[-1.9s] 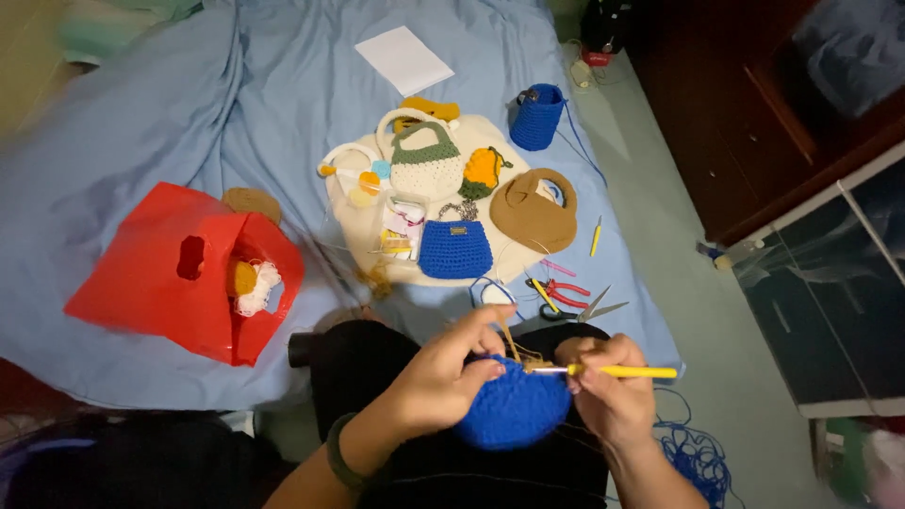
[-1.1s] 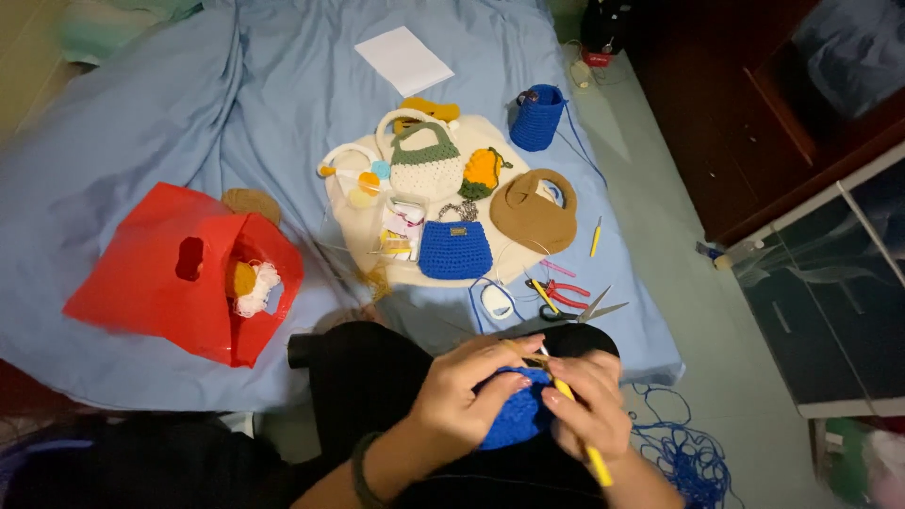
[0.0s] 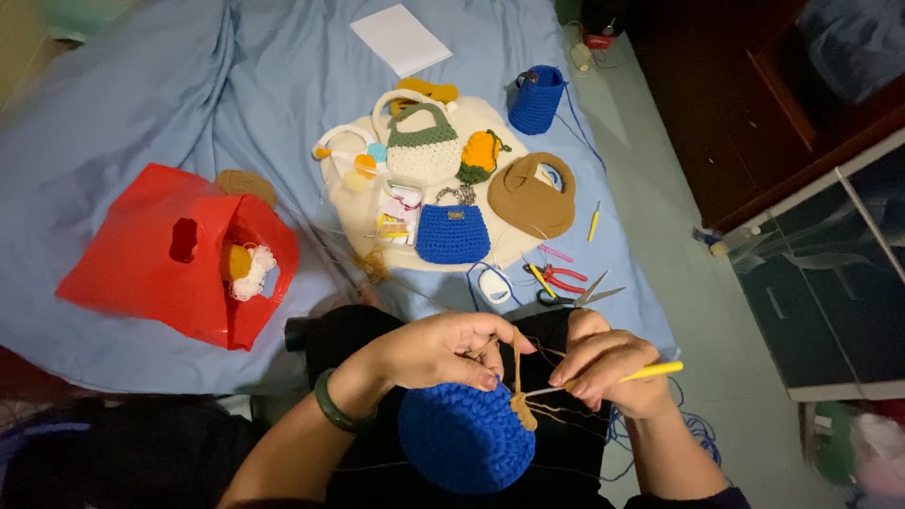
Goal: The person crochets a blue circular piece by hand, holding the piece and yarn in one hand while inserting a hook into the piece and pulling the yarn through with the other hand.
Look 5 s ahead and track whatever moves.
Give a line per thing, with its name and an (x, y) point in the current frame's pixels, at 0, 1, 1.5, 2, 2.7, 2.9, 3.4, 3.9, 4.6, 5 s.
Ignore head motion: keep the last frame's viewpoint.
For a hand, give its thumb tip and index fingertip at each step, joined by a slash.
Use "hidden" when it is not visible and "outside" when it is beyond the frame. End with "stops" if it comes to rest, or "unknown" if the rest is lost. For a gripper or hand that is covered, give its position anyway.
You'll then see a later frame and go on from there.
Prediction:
blue circular crochet piece: (468, 437) (492, 394) (490, 395) (479, 410) (496, 360) (504, 374) (502, 434) (523, 364) (489, 425) (515, 392)
yellow-handled crochet hook: (615, 379) (577, 336) (575, 328) (584, 333) (581, 428) (577, 448) (607, 452) (597, 320) (584, 440) (570, 422)
tan yarn: (518, 368) (512, 321) (512, 330) (515, 352) (518, 341) (520, 355) (519, 366) (526, 344) (515, 359) (515, 339)
left hand: (490, 386)/(526, 350) (498, 354)/(519, 314) (503, 363)/(514, 325) (498, 380)/(515, 344) (508, 366)/(514, 327) (517, 381)/(519, 348) (508, 405)/(526, 359) (502, 368)/(536, 337) (495, 388)/(520, 362) (514, 380)/(533, 344)
right hand: (592, 389)/(585, 400) (564, 338)/(558, 331) (567, 330)/(556, 330) (560, 350)/(555, 352) (532, 396)/(543, 387) (528, 397)/(540, 396) (550, 439)/(552, 421) (575, 329)/(565, 329) (541, 439)/(544, 419) (528, 402)/(533, 395)

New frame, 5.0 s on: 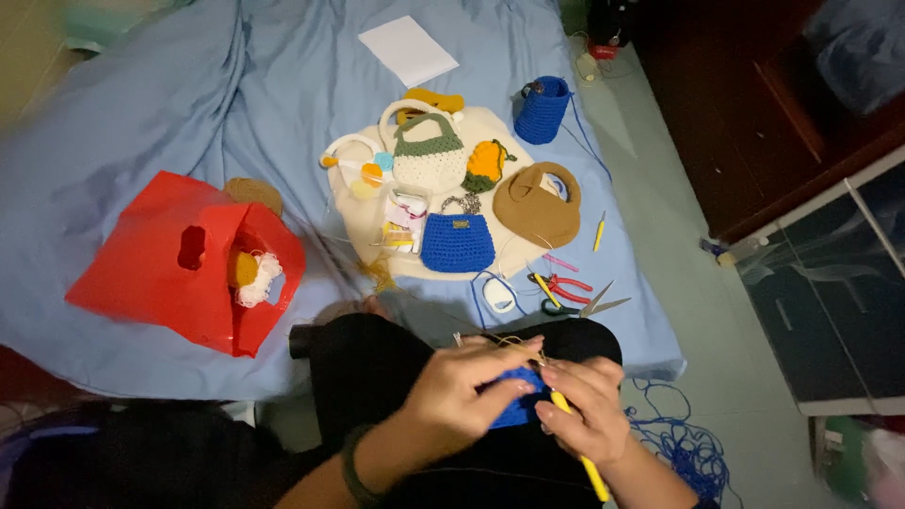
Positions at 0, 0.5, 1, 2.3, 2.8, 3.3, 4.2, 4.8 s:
blue circular crochet piece: (520, 400) (518, 425) (482, 438) (483, 437) (486, 407) (501, 407) (501, 398) (496, 376)
yellow-handled crochet hook: (575, 431) (628, 392) (624, 390) (613, 384) (585, 344) (587, 364) (554, 318) (518, 307)
tan yarn: (520, 346) (527, 356) (526, 392) (521, 394) (518, 379) (529, 353) (526, 346) (609, 393)
left hand: (520, 389)/(539, 352) (513, 383)/(537, 351) (496, 404)/(529, 380) (491, 406)/(520, 389) (492, 386)/(514, 375) (506, 376)/(523, 362) (511, 351)/(516, 349) (482, 323)/(493, 322)
right hand: (532, 411)/(538, 403) (603, 400)/(591, 391) (593, 405)/(593, 410) (588, 399)/(576, 401) (573, 343)/(566, 344) (557, 367)/(548, 356) (533, 325)/(527, 321) (509, 332)/(508, 333)

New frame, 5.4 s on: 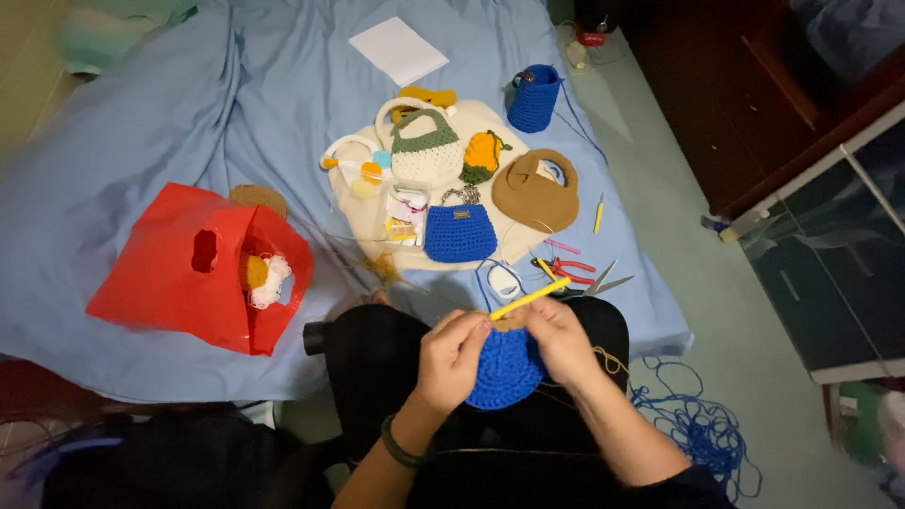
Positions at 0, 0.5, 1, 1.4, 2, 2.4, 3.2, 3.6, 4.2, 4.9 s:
blue circular crochet piece: (503, 368) (507, 413) (512, 419) (511, 431) (523, 483) (512, 494) (519, 504) outside stops
yellow-handled crochet hook: (523, 300) (520, 338) (485, 332) (497, 346) (548, 409) (556, 437) (562, 450) (570, 456) (596, 470) (598, 484)
tan yarn: (611, 362) (630, 393) (624, 402) (609, 411) (595, 407) (594, 402) (599, 385) (596, 392) (587, 380) (583, 383)
left hand: (485, 322)/(496, 323) (479, 360)/(489, 363) (458, 373)/(470, 375) (460, 387)/(470, 396) (507, 424)/(505, 443) (520, 446)/(510, 463) (513, 453)/(521, 466) (521, 456)/(530, 469) (531, 489)/(543, 461) (530, 491)/(535, 436)
right hand: (517, 312)/(512, 323) (527, 349)/(519, 360) (536, 387)/(543, 398) (556, 401)/(546, 404) (557, 440)/(544, 423) (547, 437)/(542, 442) outside/(544, 427) (568, 464)/(560, 417) (557, 477)/(561, 459) (563, 482)/(562, 470)

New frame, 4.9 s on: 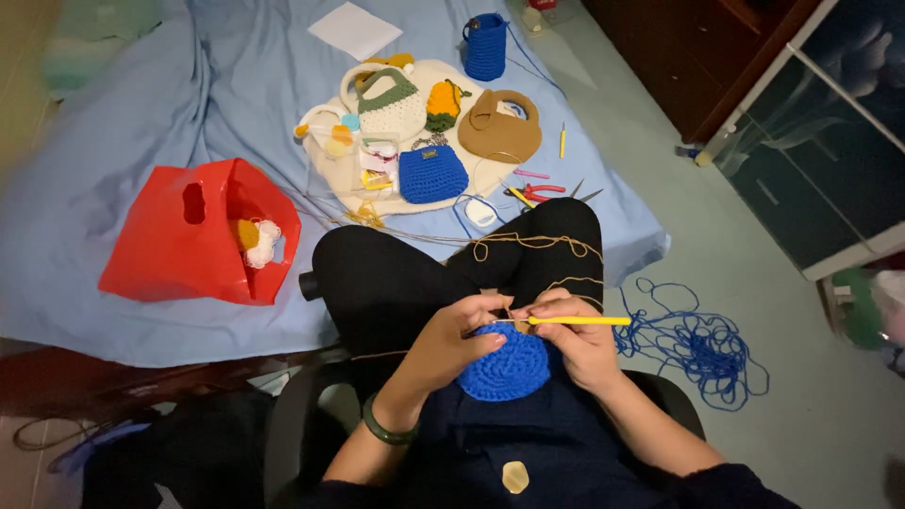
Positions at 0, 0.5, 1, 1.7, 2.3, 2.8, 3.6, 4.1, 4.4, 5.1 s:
blue circular crochet piece: (505, 365) (506, 358) (508, 364) (499, 365) (498, 329) (511, 378) (508, 340) (500, 377) (505, 331) (511, 370)
yellow-handled crochet hook: (566, 321) (571, 300) (577, 298) (582, 311) (556, 374) (577, 389) (602, 320) (572, 373) (571, 360) (619, 336)
left hand: (508, 345)/(508, 304) (507, 341)/(503, 304) (507, 342)/(509, 307) (505, 339)/(507, 302) (512, 325)/(509, 285) (504, 345)/(523, 301) (509, 326)/(517, 311) (493, 349)/(512, 321) (513, 334)/(516, 295) (508, 338)/(518, 297)
right hand: (534, 329)/(531, 317) (549, 308)/(546, 300) (552, 309)/(554, 300) (543, 328)/(542, 324) (523, 338)/(527, 330) (526, 349)/(534, 353) (560, 339)/(570, 326) (530, 370)/(524, 360) (535, 349)/(530, 341) (582, 347)/(573, 341)

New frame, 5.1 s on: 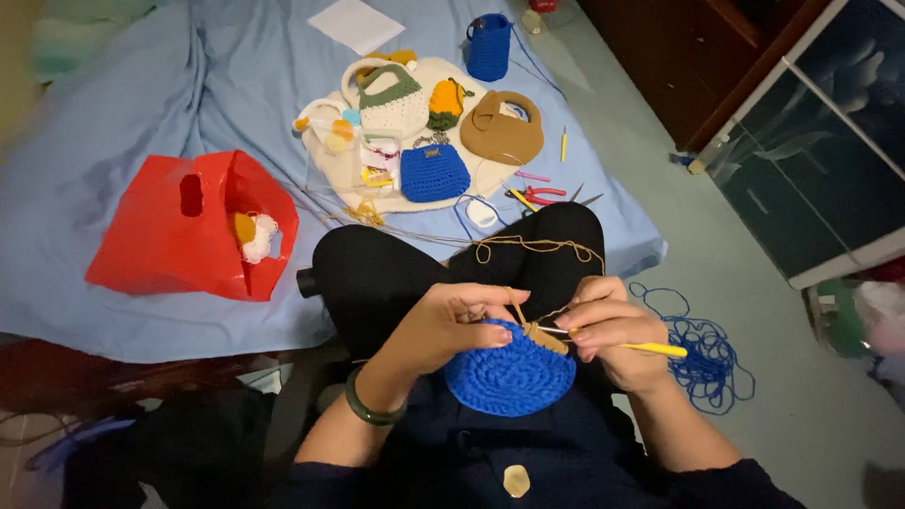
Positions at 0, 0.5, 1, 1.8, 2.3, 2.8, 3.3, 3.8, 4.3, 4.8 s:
blue circular crochet piece: (511, 373) (494, 389) (504, 381) (486, 383) (513, 352) (509, 348) (502, 367) (504, 356) (516, 371) (503, 359)
yellow-handled crochet hook: (619, 342) (613, 335) (614, 330) (608, 320) (597, 321) (601, 303) (610, 309) (602, 361) (582, 396) (612, 340)
left hand: (508, 341)/(520, 300) (507, 367)/(532, 323) (518, 358)/(542, 322) (506, 364)/(534, 334) (524, 332)/(536, 295) (524, 322)/(534, 288) (519, 340)/(536, 307) (519, 332)/(528, 299) (521, 341)/(540, 319) (505, 338)/(528, 314)
right hand: (582, 352)/(573, 346) (586, 352)/(578, 351) (585, 345)/(577, 342) (585, 338)/(578, 334) (558, 325)/(552, 312) (577, 310)/(571, 304) (581, 324)/(575, 322) (558, 348)/(550, 347) (539, 352)/(544, 350) (565, 342)/(561, 334)

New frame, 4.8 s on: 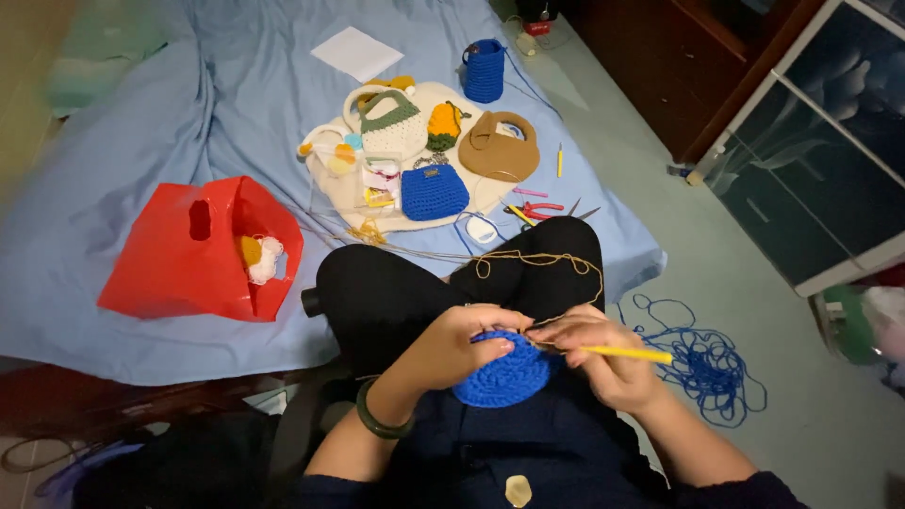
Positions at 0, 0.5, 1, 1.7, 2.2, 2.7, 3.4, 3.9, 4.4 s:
blue circular crochet piece: (502, 372) (520, 404) (520, 387) (522, 382) (522, 388) (489, 401) (519, 368) (515, 363) (514, 375)
yellow-handled crochet hook: (608, 351) (628, 370) (611, 379) (604, 382) (620, 367) (620, 355) (608, 331) (617, 325) (626, 335)
left hand: (504, 351)/(525, 327) (515, 379)/(536, 351) (522, 368)/(537, 336) (531, 369)/(543, 303) (519, 367)/(545, 314) (505, 388)/(539, 341) (543, 360)/(544, 315) (526, 351)/(537, 303) (529, 352)/(538, 307)
right hand: (562, 354)/(558, 345) (587, 379)/(570, 369) (562, 379)/(557, 365) (567, 376)/(556, 371) (584, 372)/(572, 367) (604, 368)/(588, 369) (579, 333)/(568, 327) (592, 329)/(581, 330) (593, 339)/(578, 342)

